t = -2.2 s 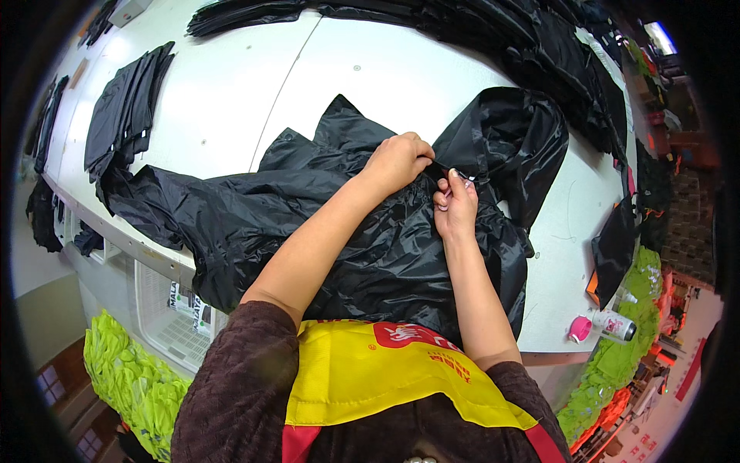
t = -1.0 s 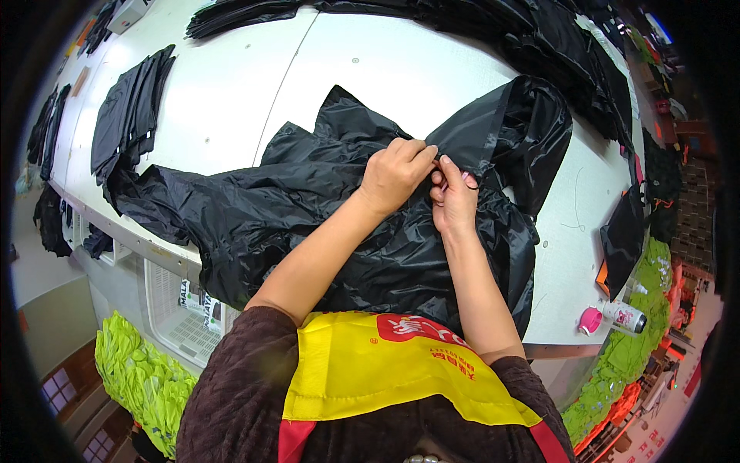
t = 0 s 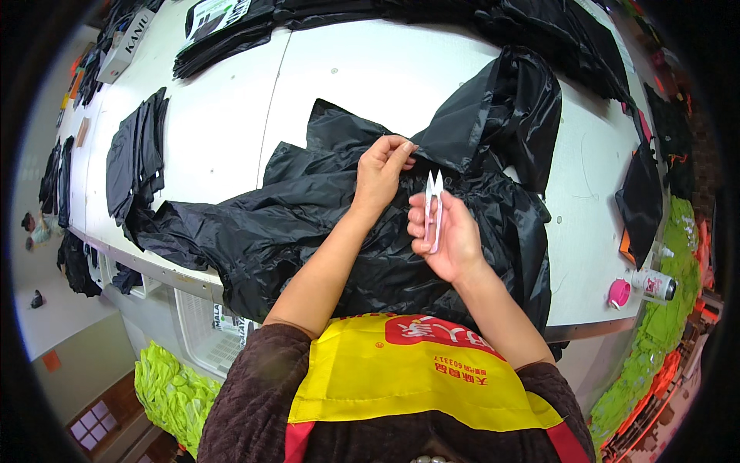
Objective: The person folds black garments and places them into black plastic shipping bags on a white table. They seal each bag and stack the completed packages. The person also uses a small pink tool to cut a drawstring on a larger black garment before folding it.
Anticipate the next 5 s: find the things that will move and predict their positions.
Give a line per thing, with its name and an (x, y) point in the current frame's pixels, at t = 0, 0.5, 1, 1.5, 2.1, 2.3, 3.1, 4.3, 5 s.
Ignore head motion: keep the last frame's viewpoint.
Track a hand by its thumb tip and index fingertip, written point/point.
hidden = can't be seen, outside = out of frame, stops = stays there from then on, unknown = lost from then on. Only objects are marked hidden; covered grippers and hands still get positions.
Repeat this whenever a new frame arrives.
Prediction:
black hooded rain jacket: (387, 226) (395, 227) (405, 231) (442, 227) (393, 218) (379, 240) (377, 294) (403, 196) (383, 238)
pink thread snips: (434, 211) (429, 181) (584, 203) (538, 254) (555, 264) (540, 282) (619, 321) (587, 189) (587, 189)
left hand: (407, 145)/(411, 145) (411, 151)/(414, 151) (204, 145)/(217, 128) (336, 83)/(351, 77) (277, 201)/(257, 209) (288, 210)/(263, 206) (255, 212)/(246, 212) (431, 201)/(430, 159) (405, 267)/(417, 241)
right hand: (441, 189)/(413, 199) (432, 158)/(414, 174) (584, 191)/(565, 188) (515, 251)/(528, 248) (543, 258)/(540, 261) (519, 281)/(538, 260) (590, 306)/(604, 289) (490, 55)/(507, 50) (470, 263)/(463, 249)

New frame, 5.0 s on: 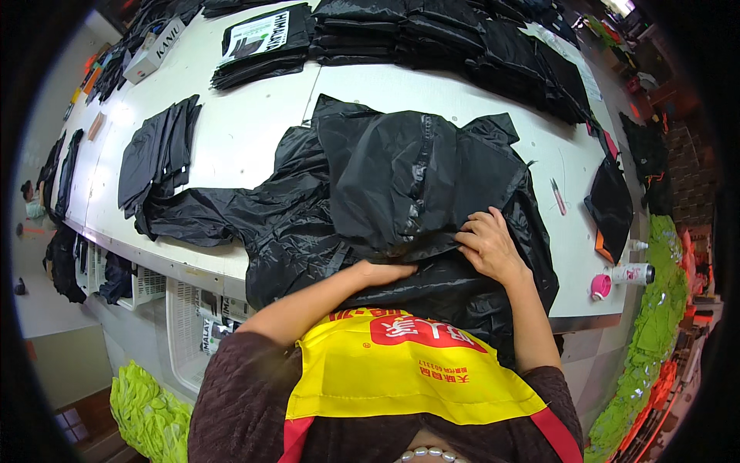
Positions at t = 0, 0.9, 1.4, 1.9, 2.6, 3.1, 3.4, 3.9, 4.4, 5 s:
black hooded rain jacket: (393, 231) (401, 245) (406, 241) (401, 240) (401, 237) (408, 235) stops
pink thread snips: (558, 197) (558, 197) (558, 197) (558, 197) (558, 197) (558, 197) (558, 197) (558, 197) (554, 194) (479, 166)
left hand: (409, 263)/(419, 240) (347, 249)/(340, 225) (331, 213)/(326, 203) (360, 195)/(353, 187) (406, 297)/(408, 287) (415, 248)/(414, 211) (422, 248)/(426, 220) (439, 159)/(435, 146) (435, 144)/(428, 145) (431, 138)/(426, 140)
right hand: (466, 248)/(459, 235) (466, 256)/(452, 235) (511, 232)/(512, 227) (455, 220)/(461, 204) (427, 195)/(441, 166) (434, 233)/(455, 204) (484, 233)/(514, 219) (538, 231)/(553, 221) (555, 203)/(560, 198) (483, 167)/(485, 168)

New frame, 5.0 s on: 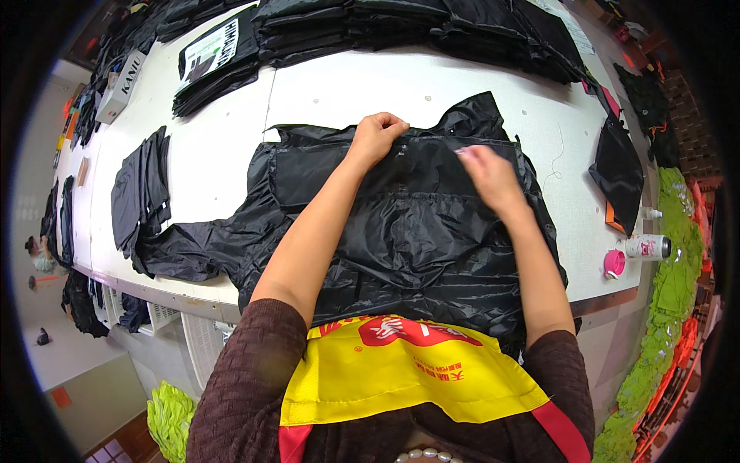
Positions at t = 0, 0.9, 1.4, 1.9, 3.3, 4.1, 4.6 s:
black hooded rain jacket: (399, 231) (403, 231) (384, 232) (390, 234) (390, 235) (387, 237) (394, 238)
pink thread snips: (461, 153) (423, 144) (565, 208) (563, 220) stops
left hand: (405, 127)/(401, 130) (404, 123)/(399, 127) (137, 273)/(144, 257) (301, 188)/(293, 186) (372, 260)/(385, 238) (373, 203)/(363, 191) (395, 217)/(392, 208)
right hand: (467, 153)/(471, 152) (424, 142)/(434, 151) (570, 208)/(572, 213) (491, 200)/(497, 205) (396, 195)/(400, 167) (403, 226)/(407, 184) (411, 220)/(411, 207)

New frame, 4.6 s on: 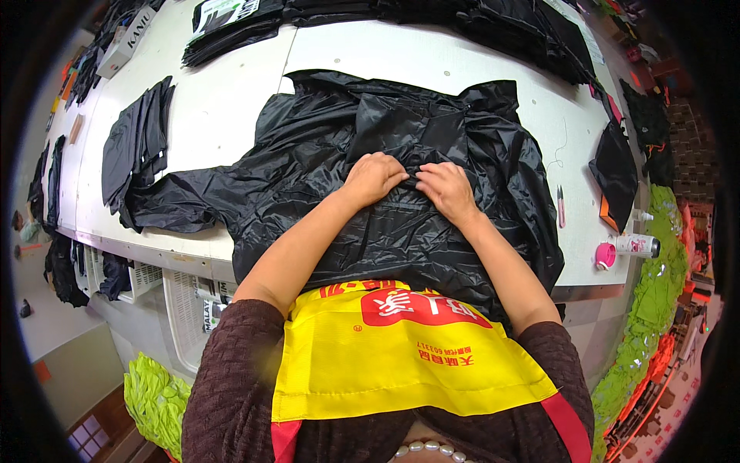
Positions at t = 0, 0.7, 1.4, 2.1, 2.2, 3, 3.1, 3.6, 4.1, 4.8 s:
black hooded rain jacket: (399, 203) (402, 203) (403, 195) (400, 194) (402, 192) (402, 183) (397, 179) (390, 178) (398, 178) (403, 181)
left hand: (404, 180)/(401, 172) (413, 173)/(413, 158) (409, 159)/(409, 149) (415, 137)/(414, 125) (416, 136)/(418, 122) (414, 119)/(418, 105) (413, 115)/(418, 105) (418, 113)/(418, 101) (421, 101)/(418, 93) (460, 99)/(455, 92)
right hand: (420, 184)/(421, 171) (422, 171)/(426, 166) (425, 157)/(427, 145) (427, 142)/(428, 130) (427, 138)/(429, 128) (426, 103)/(432, 103) (408, 90)/(405, 81) (374, 67)/(376, 66) (450, 100)/(452, 98) (459, 91)/(457, 88)

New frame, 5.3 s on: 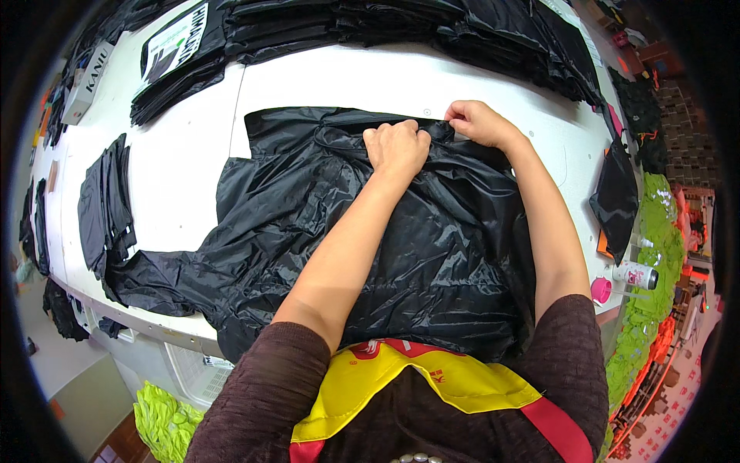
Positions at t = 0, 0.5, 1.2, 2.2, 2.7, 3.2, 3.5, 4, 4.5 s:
black hooded rain jacket: (376, 243) (378, 243) (385, 240) (376, 234) (340, 249) (358, 266) (362, 282) (316, 275) (315, 263)
pink thread snips: (555, 250) (555, 250) (555, 250) (555, 250) (557, 240) (570, 260) (554, 236) (303, 199) (278, 176)
left hand: (421, 135)/(411, 140) (446, 156)/(447, 136) (399, 135)/(394, 121) (312, 110)/(305, 114) (239, 198)/(227, 192) (243, 213)/(224, 206) (235, 213)/(217, 190) (254, 213)/(258, 198) (259, 161)/(257, 152)
right hand: (453, 124)/(447, 123) (457, 114)/(454, 111) (469, 147)/(471, 132) (468, 130)/(467, 119) (549, 234)/(566, 229) (576, 246)/(573, 242) (540, 220)/(537, 223) (297, 196)/(318, 194) (277, 184)/(284, 187)

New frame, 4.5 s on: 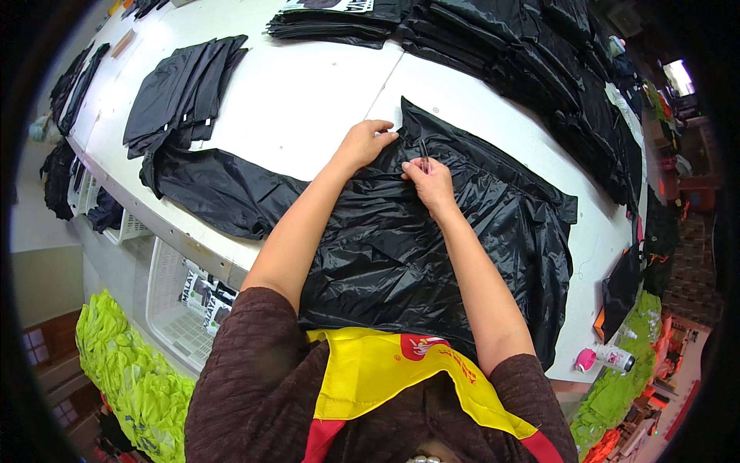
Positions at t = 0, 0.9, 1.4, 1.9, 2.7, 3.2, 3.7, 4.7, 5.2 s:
black hooded rain jacket: (416, 243) (415, 241) (412, 240) (454, 246) (477, 277) (482, 358) (487, 417) (495, 182) (526, 208)
pink thread snips: (424, 157) (427, 151) (401, 150) (474, 180) hidden hidden hidden (512, 328) hidden
left hand: (394, 136)/(390, 127) (384, 127)/(383, 133) (385, 128)/(383, 133) (283, 126)/(296, 123) (318, 227)/(310, 182) (262, 306)/(259, 275) unknown
right hand: (404, 163)/(406, 169) (427, 132)/(408, 144) (402, 137)/(385, 152) (467, 171)/(445, 182) (524, 297)/(542, 284) (546, 384)/(548, 355) (682, 314)/(679, 296) (509, 308)/(516, 304) (611, 334)/(613, 331)

